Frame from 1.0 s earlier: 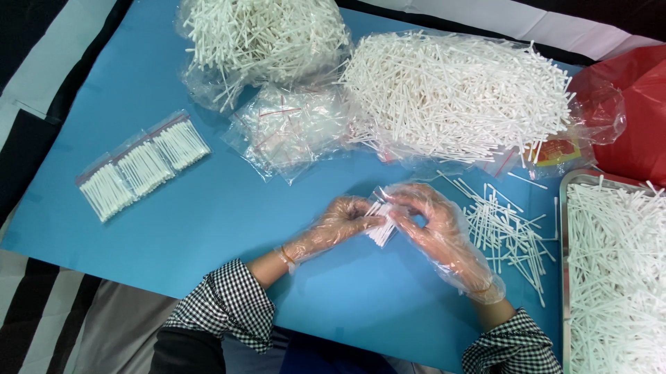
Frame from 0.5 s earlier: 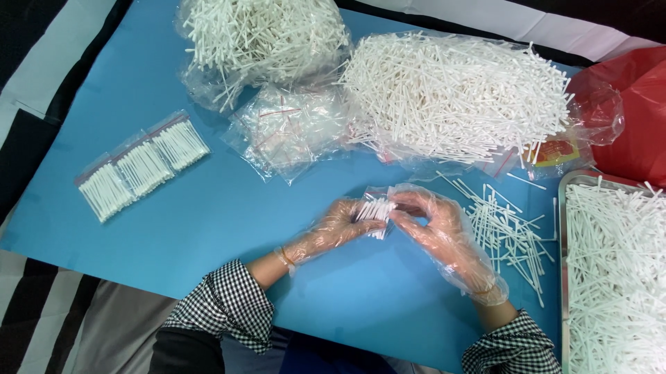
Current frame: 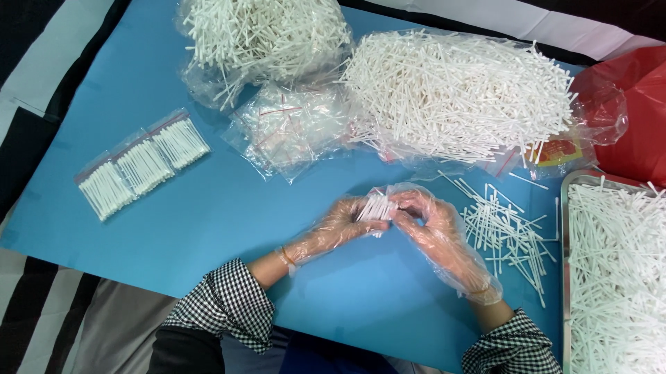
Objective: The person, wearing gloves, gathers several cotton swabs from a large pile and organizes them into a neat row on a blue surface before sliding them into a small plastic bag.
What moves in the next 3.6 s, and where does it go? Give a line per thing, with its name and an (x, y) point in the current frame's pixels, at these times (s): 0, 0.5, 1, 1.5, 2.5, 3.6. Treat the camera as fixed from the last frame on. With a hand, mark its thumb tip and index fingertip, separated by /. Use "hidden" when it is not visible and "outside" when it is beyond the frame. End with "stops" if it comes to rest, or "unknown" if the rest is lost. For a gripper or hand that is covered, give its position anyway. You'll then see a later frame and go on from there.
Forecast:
left hand: (392, 231)/(386, 221) (388, 225)/(377, 232) (385, 220)/(378, 224) (388, 223)/(378, 225) (377, 219)/(373, 227) (375, 199)/(374, 203)
right hand: (390, 213)/(391, 204) (387, 215)/(390, 205) (387, 209)/(397, 195) (391, 213)/(394, 206) (386, 215)/(390, 203) (390, 205)/(396, 188)

